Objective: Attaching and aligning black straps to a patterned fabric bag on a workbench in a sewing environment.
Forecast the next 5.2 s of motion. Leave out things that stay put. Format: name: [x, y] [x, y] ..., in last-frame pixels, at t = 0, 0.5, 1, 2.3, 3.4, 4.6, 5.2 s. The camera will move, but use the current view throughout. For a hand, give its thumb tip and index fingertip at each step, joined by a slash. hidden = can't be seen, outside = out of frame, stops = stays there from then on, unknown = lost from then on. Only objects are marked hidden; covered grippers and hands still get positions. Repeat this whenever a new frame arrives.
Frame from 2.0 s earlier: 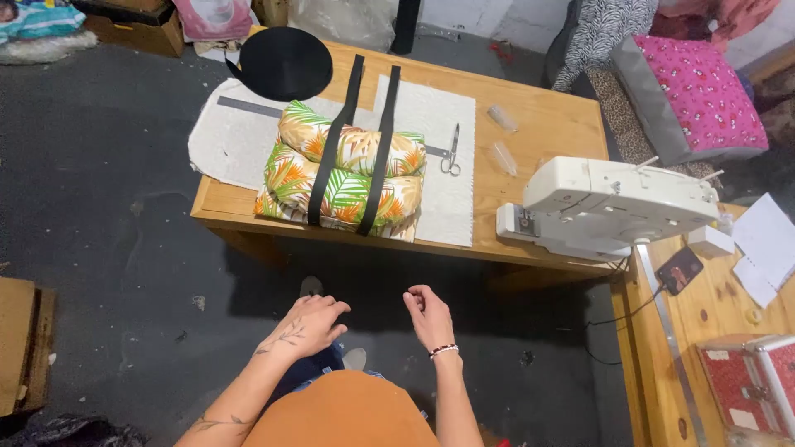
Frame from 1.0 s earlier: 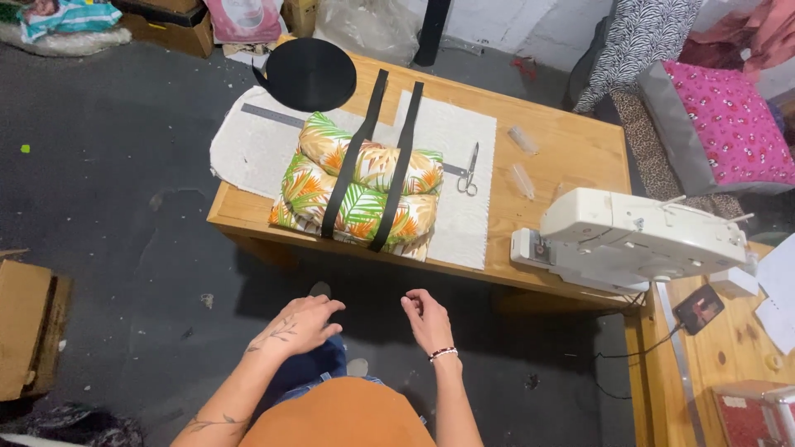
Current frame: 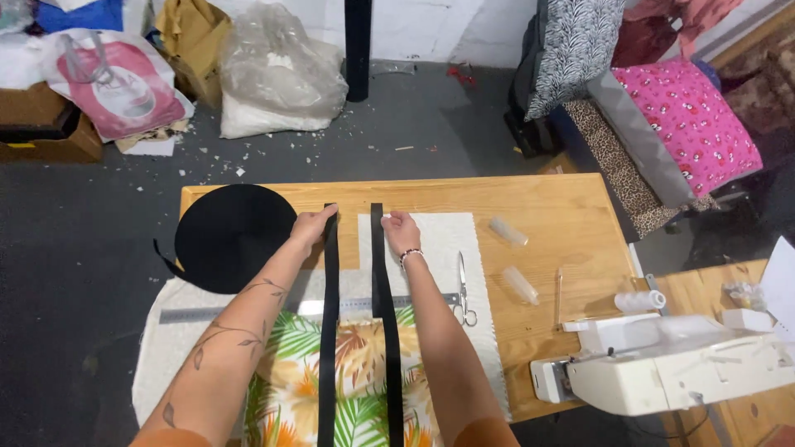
tropical leaf-print padded bag with black straps: [348, 375] [348, 371] [344, 387] outside outside outside outside
left hand: [337, 208]/[324, 220] [369, 173]/[376, 198] [390, 185]/[409, 189] unknown
right hand: [382, 219]/[392, 214] [376, 195]/[382, 190] [363, 331]/[376, 304] outside outside outside outside

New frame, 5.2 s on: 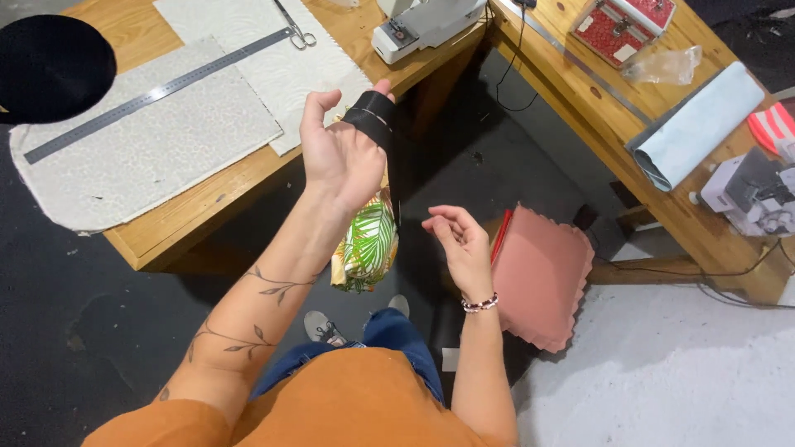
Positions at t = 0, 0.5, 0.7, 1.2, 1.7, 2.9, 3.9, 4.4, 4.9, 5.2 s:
tropical leaf-print padded bag with black straps: [369, 230] [391, 223] [402, 224] [406, 252] [401, 245] [340, 231] [414, 239] [416, 238] [440, 257] [440, 254]
left hand: [340, 93]/[384, 85] [393, 140]/[416, 142] [400, 154]/[416, 159] [391, 183]/[392, 205] [399, 211]/[367, 242] [292, 202]/[245, 196] [396, 185]/[358, 201] [423, 187]/[406, 200] [437, 204]/[424, 212] [426, 219]/[422, 218]
right hand: [435, 220]/[430, 212] [478, 225]/[475, 215] [472, 230]/[471, 221] [458, 250]/[453, 239] [461, 263]/[457, 253] [453, 286]/[452, 281] [446, 279]/[442, 273] [448, 252]/[440, 246] [436, 198]/[415, 203] [429, 201]/[419, 208]

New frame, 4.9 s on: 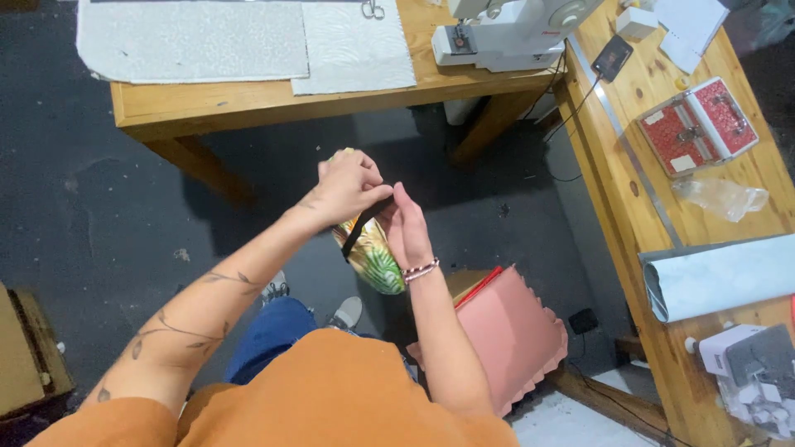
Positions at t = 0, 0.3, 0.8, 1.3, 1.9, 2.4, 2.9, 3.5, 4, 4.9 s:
tropical leaf-print padded bag with black straps: [369, 246] [371, 243] [353, 233] [331, 200] [295, 176] [268, 198] [268, 190] [262, 171] [282, 166] [284, 164]
left hand: [391, 192]/[377, 195] [369, 198]/[367, 196] [346, 201]/[350, 189] [377, 121]/[381, 173] [318, 167]/[332, 185] [265, 230]/[296, 235] [283, 208]/[292, 219] [289, 170]/[300, 171] [303, 160]/[308, 157] [278, 139]/[294, 136]
right hand: [397, 188]/[375, 184] [388, 188]/[379, 192] [358, 193]/[373, 219] [335, 181]/[348, 164] [337, 190]/[376, 139] [308, 208]/[300, 205] [289, 252]/[296, 198] [261, 203]/[280, 202] [309, 165]/[313, 167] [314, 166]/[321, 159]

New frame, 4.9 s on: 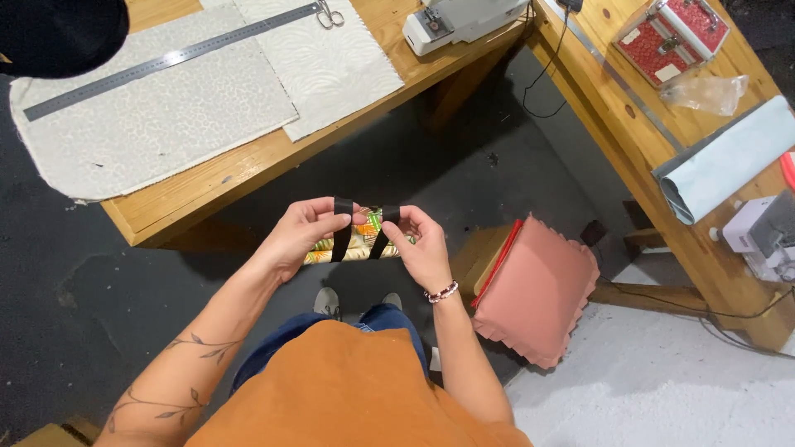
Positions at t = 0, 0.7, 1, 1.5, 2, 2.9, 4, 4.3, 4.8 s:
tropical leaf-print padded bag with black straps: [358, 237] [357, 239] [356, 240] [337, 248] [340, 250] [331, 242] [330, 234] [325, 228] [324, 218]
left hand: [351, 220]/[360, 208] [369, 234]/[376, 216] [364, 232]/[372, 225] [336, 241]/[348, 233] [322, 245]/[337, 239] [305, 238]/[321, 230] [308, 206]/[323, 207] [303, 178]/[321, 188] [299, 175]/[318, 184]
right hand: [382, 226]/[384, 216] [378, 230]/[379, 220] [375, 237]/[378, 222] [371, 270]/[378, 247] [351, 270]/[354, 250] [367, 268]/[366, 254] [371, 273]/[372, 257] stops

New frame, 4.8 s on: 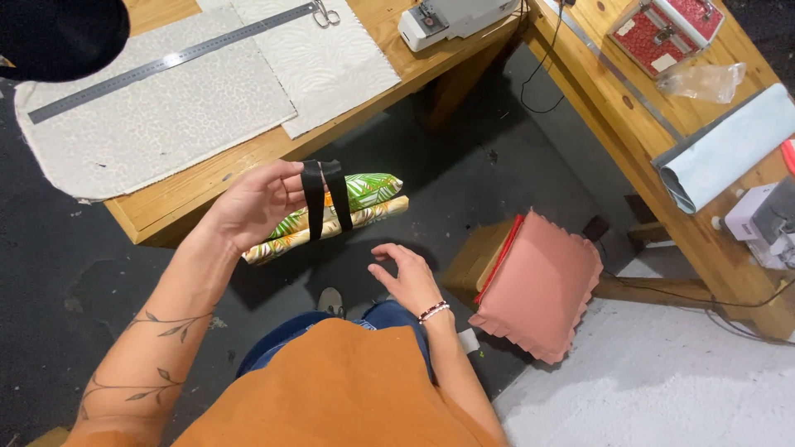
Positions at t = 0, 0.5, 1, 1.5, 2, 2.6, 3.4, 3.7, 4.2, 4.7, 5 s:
tropical leaf-print padded bag with black straps: [323, 215] [326, 219] [346, 205] [344, 98] [253, 7] [226, 21] [234, 14] stops
left hand: [295, 167]/[314, 176] [306, 163]/[330, 172] [319, 103]/[386, 119] outside outside [263, 76]/[283, 79] [316, 128]/[315, 138] [329, 138]/[335, 146] [328, 167]/[334, 164] [316, 148]/[324, 143] [312, 153]/[318, 147]
right hand: [372, 271]/[372, 255] [368, 271]/[368, 254] [371, 228]/[358, 254] [368, 128]/[351, 129] [304, 8]/[275, 4] [264, 46]/[250, 53] [328, 86]/[320, 99] [311, 95]/[314, 103] [319, 143]/[311, 140] [333, 125]/[330, 131] [334, 128]/[332, 131]

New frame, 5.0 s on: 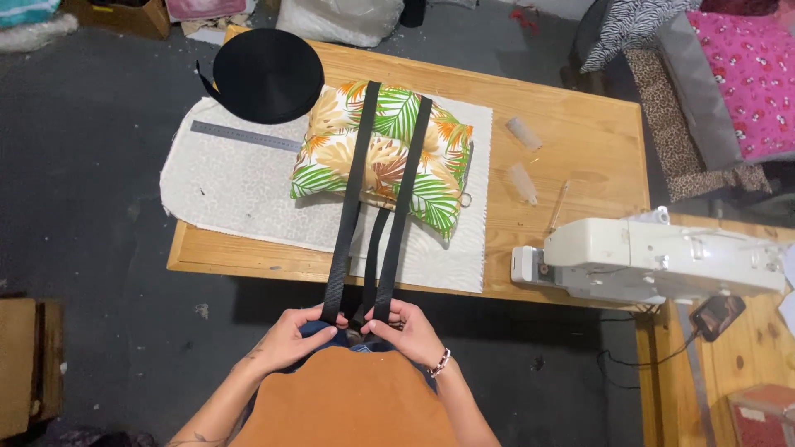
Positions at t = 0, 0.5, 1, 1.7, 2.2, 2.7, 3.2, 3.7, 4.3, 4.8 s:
left hand: [335, 329]/[346, 323] [321, 341]/[326, 315] [307, 340]/[303, 306] [306, 364]/[315, 341] [302, 371]/[313, 349] stops
right hand: [369, 324]/[368, 321] [376, 323]/[377, 314] [368, 340]/[386, 323] [351, 347]/[383, 322] stops

